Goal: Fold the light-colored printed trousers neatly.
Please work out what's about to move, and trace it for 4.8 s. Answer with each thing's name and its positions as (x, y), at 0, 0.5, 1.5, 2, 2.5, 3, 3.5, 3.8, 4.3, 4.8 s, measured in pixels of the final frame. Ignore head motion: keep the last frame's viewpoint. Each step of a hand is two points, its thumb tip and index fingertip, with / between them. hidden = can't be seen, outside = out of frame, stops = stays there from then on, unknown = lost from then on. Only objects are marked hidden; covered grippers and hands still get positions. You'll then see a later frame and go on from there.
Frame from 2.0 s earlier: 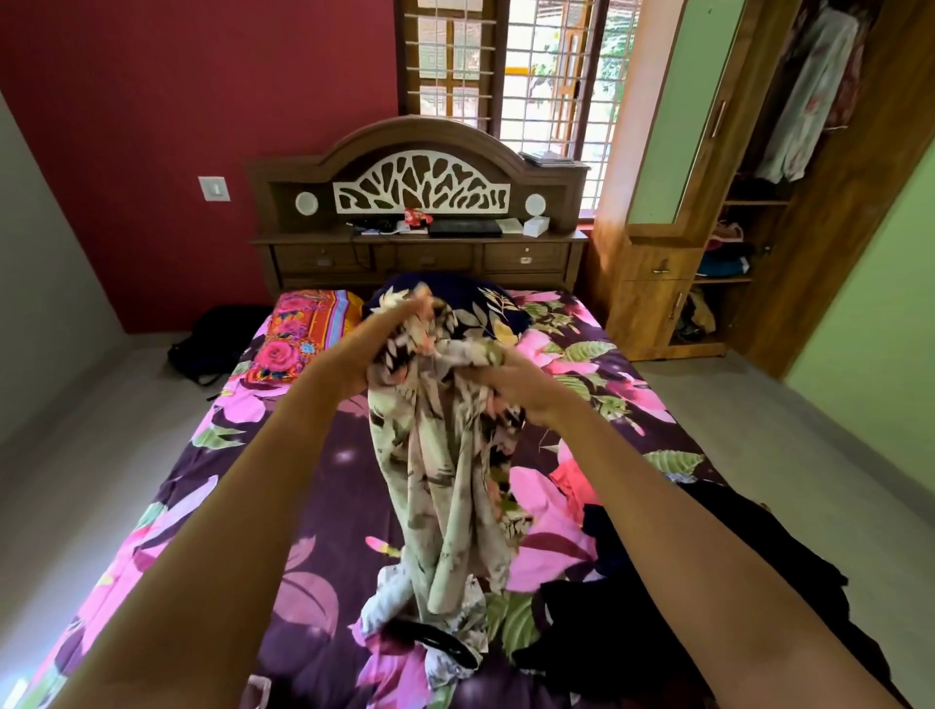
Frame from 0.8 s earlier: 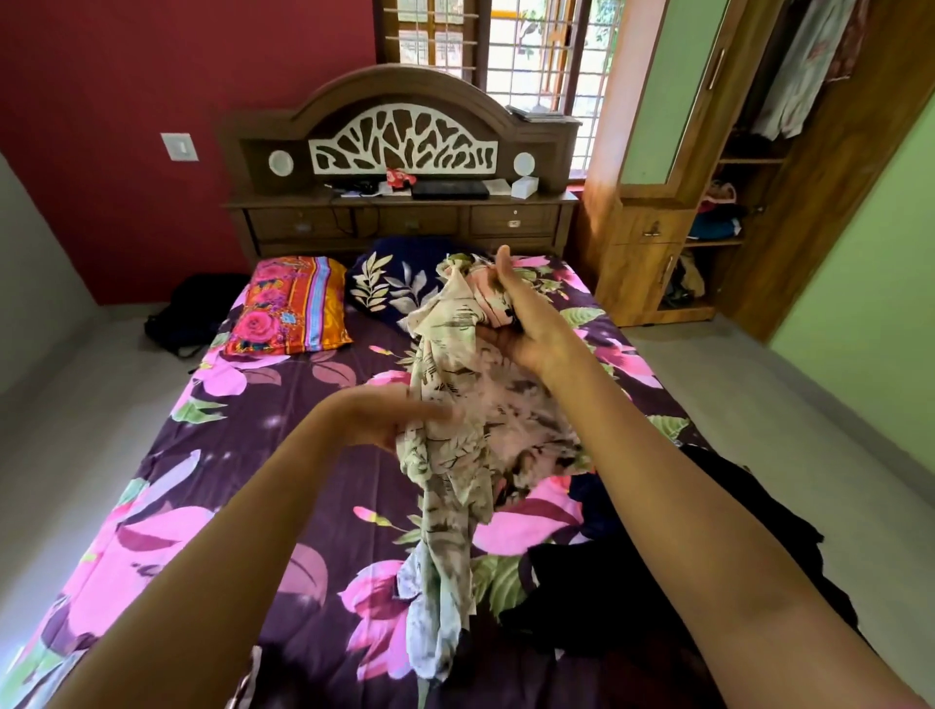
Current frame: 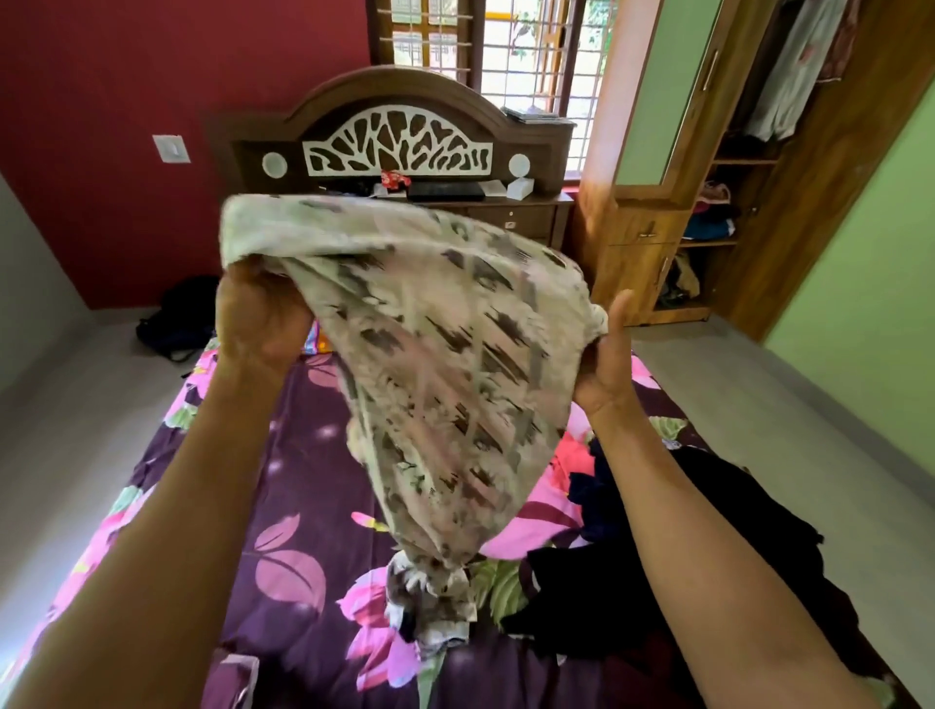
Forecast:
light-colored printed trousers: (438, 380) (446, 425) (452, 473) (451, 471) (435, 430) (449, 464) (449, 505) (462, 503) (442, 485) (441, 502)
left hand: (269, 241)/(311, 217) (317, 342)/(369, 344) (362, 338)/(389, 358) (422, 365)/(423, 370) (316, 280)/(348, 280) (294, 345)/(304, 349) (295, 368)/(287, 390) (347, 391)/(347, 384) (386, 350)/(367, 353) (409, 389)/(428, 386)
right hand: (575, 295)/(515, 305) (581, 277)/(515, 285) (551, 331)/(502, 346) (503, 360)/(490, 386) (542, 325)/(525, 335) (561, 384)/(577, 378) (592, 413)/(587, 399) (531, 416)/(552, 429) (478, 383)/(479, 363) (449, 366)/(448, 341)

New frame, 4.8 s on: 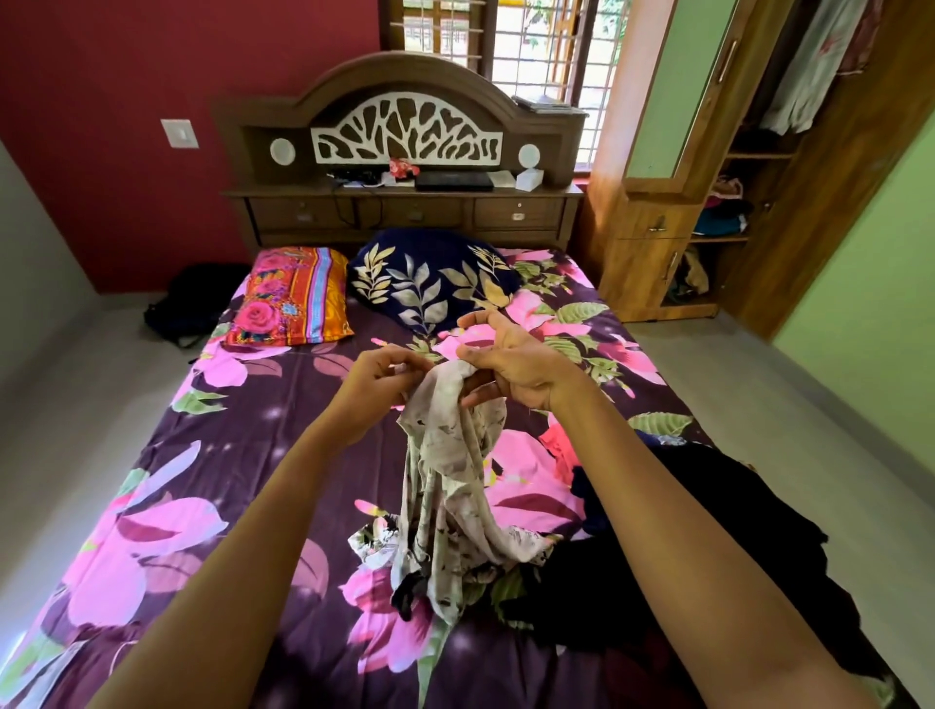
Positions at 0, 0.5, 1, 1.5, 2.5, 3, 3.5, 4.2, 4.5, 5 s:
light-colored printed trousers: (446, 490) (440, 495) (401, 440) (446, 428) (432, 460) (471, 478) (477, 456) (474, 465) (456, 458) (471, 468)
left hand: (416, 377)/(435, 373) (397, 378)/(406, 377) (312, 276)/(323, 278) (348, 297)/(328, 303) (328, 335)/(336, 321) (333, 434)/(347, 424) (356, 418)/(361, 407) (385, 448)/(408, 447) (352, 407)/(353, 404) (436, 455)/(446, 443)
right hand: (456, 354)/(456, 329) (462, 376)/(458, 387) (471, 458)/(478, 414) (525, 268)/(552, 255) (561, 391)/(575, 376) (570, 338)/(563, 322) (558, 313)/(545, 302) (516, 283)/(508, 278) (505, 284)/(495, 278) (512, 282)/(501, 274)

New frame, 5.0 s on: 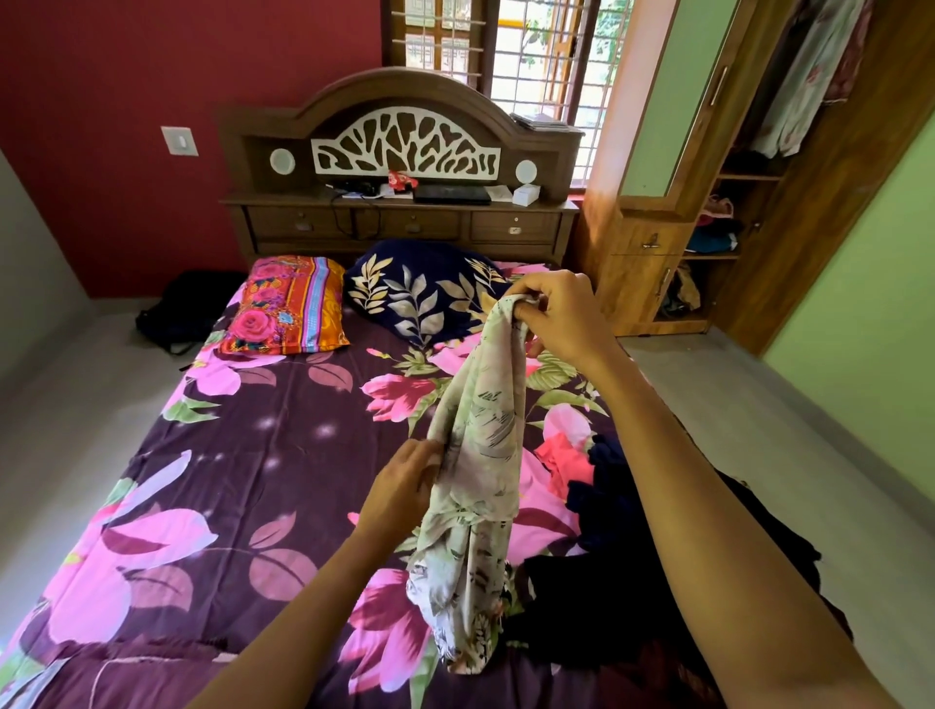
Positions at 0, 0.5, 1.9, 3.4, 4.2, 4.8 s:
light-colored printed trousers: (472, 482) (477, 486) (413, 459) (478, 387) (438, 395) (445, 368)
left hand: (435, 469)/(446, 457) (479, 492)/(442, 498) (339, 241)/(385, 237) (302, 212)/(313, 217) (358, 231)/(361, 220) (342, 375)/(345, 367)
right hand: (515, 299)/(504, 290) (524, 304)/(512, 296) (444, 383)/(424, 333) (680, 221)/(674, 219) (545, 235)/(538, 240) (550, 371)/(543, 368)

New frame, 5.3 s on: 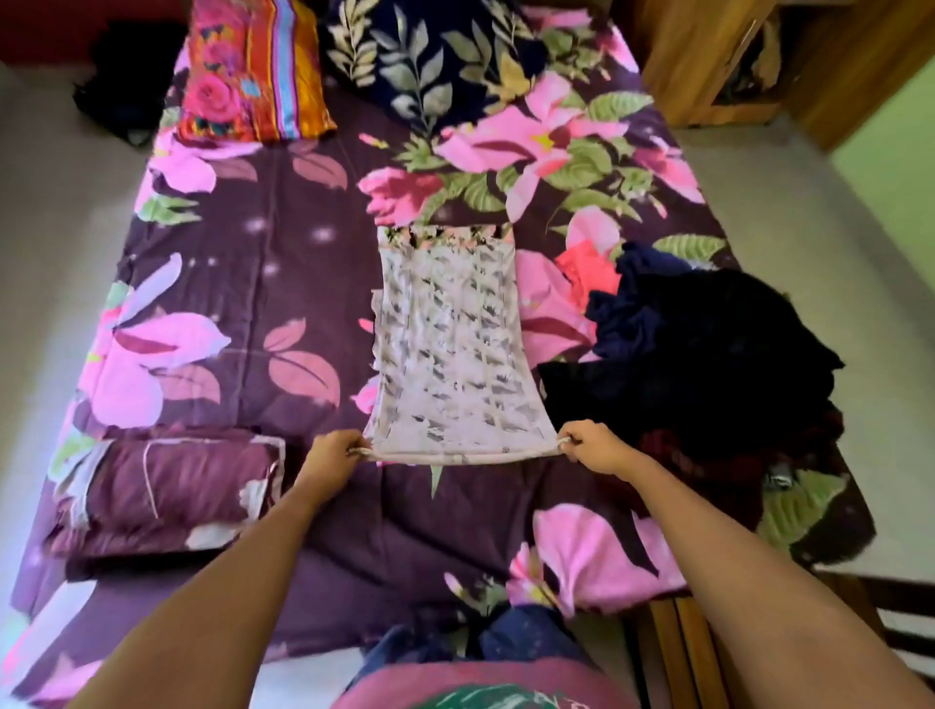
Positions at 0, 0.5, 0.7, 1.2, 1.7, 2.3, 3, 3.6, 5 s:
light-colored printed trousers: (453, 351) (454, 433) (455, 423) (452, 380) (453, 377) (451, 372) (449, 431) (451, 432) (448, 440)
left hand: (357, 461)/(363, 457) (366, 624)/(374, 623) (378, 578)/(380, 577) (387, 401)/(384, 390) (404, 534)/(409, 498) (389, 490)/(411, 473) (386, 492)/(386, 497) (418, 530)/(413, 498) (405, 427)/(400, 421)
right hand: (565, 446)/(561, 453) (570, 596)/(560, 601) (559, 568)/(551, 569) (538, 400)/(536, 397) (509, 519)/(506, 486) (526, 475)/(518, 485) (526, 485)/(522, 481) (500, 514)/(503, 486) (498, 413)/(489, 393)

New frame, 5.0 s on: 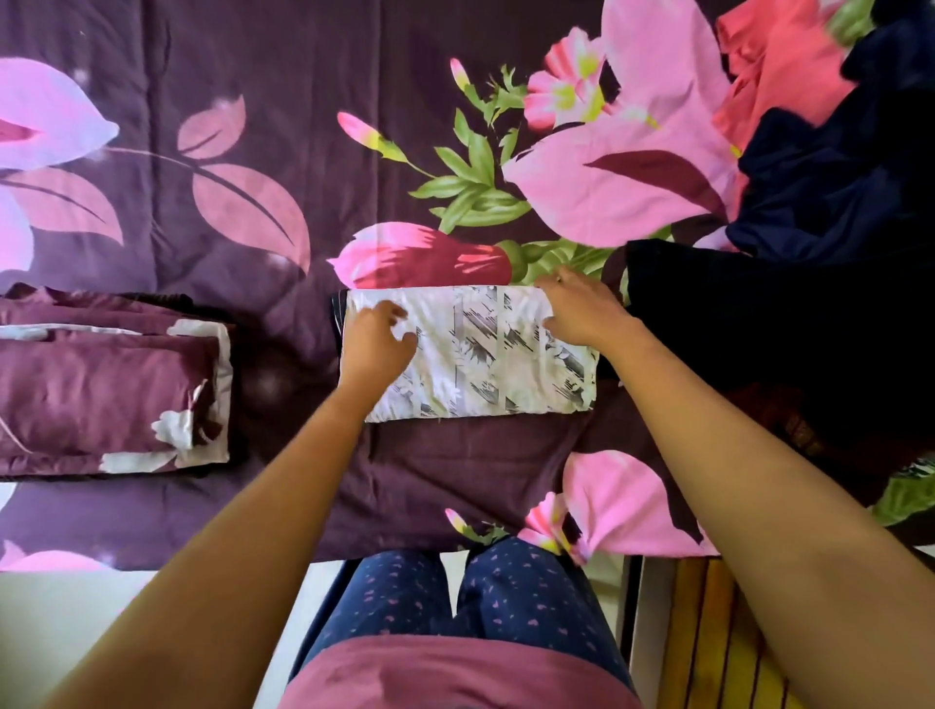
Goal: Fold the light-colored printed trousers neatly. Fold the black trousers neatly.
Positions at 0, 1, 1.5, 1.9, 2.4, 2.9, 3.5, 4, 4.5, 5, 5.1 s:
light-colored printed trousers: (470, 352) (456, 365) (213, 371) (124, 360) (113, 353) (121, 352) (121, 366) (88, 366) stops
left hand: (407, 331)/(400, 315) (387, 369)/(383, 362) outside/(5, 450) outside (42, 396)/(35, 389) outside outside (222, 397)/(209, 325) (615, 433)/(647, 338) (824, 453)/(830, 381) (826, 431)/(828, 364)
right hand: (553, 319)/(544, 280) (504, 393)/(485, 349) (200, 419)/(169, 353) (131, 366)/(116, 318) (183, 370)/(188, 323) (171, 403)/(204, 399) (180, 457)/(212, 444) (294, 363)/(290, 286) (738, 456)/(747, 393) outside outside

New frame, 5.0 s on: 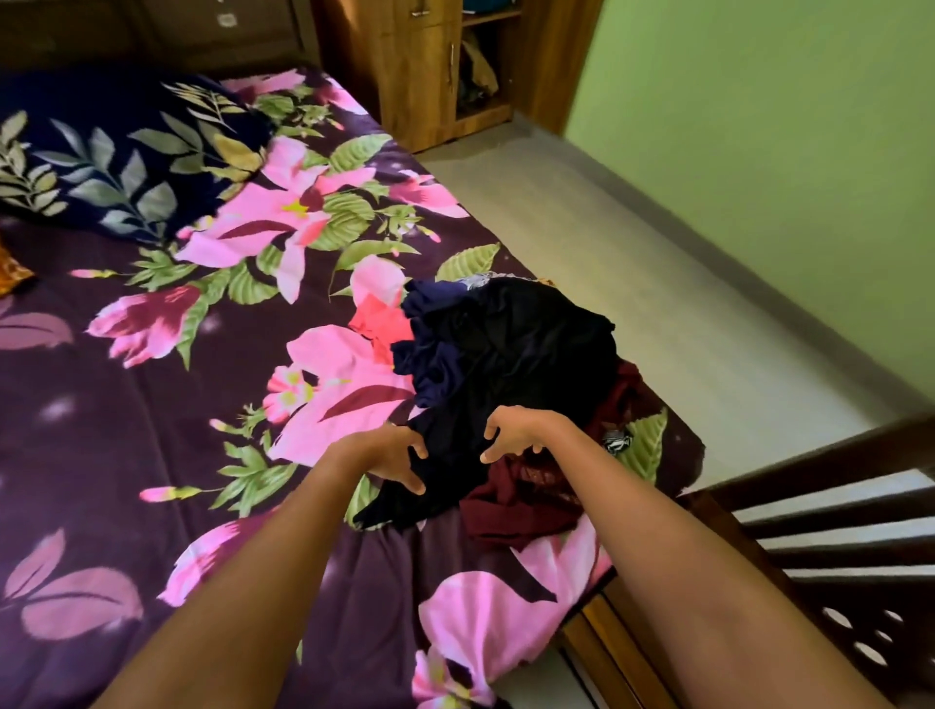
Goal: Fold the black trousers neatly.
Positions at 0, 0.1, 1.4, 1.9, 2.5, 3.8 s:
black trousers: (519, 365) (519, 365) (552, 370) (519, 373) (417, 390) (177, 448)
left hand: (423, 489)/(424, 453) (428, 478)/(427, 445) (377, 498)/(365, 490) (314, 406)/(318, 401) outside outside
right hand: (483, 457)/(492, 437) (487, 448)/(495, 430) (416, 476)/(406, 465) (329, 417)/(334, 406) (190, 314)/(214, 333) outside

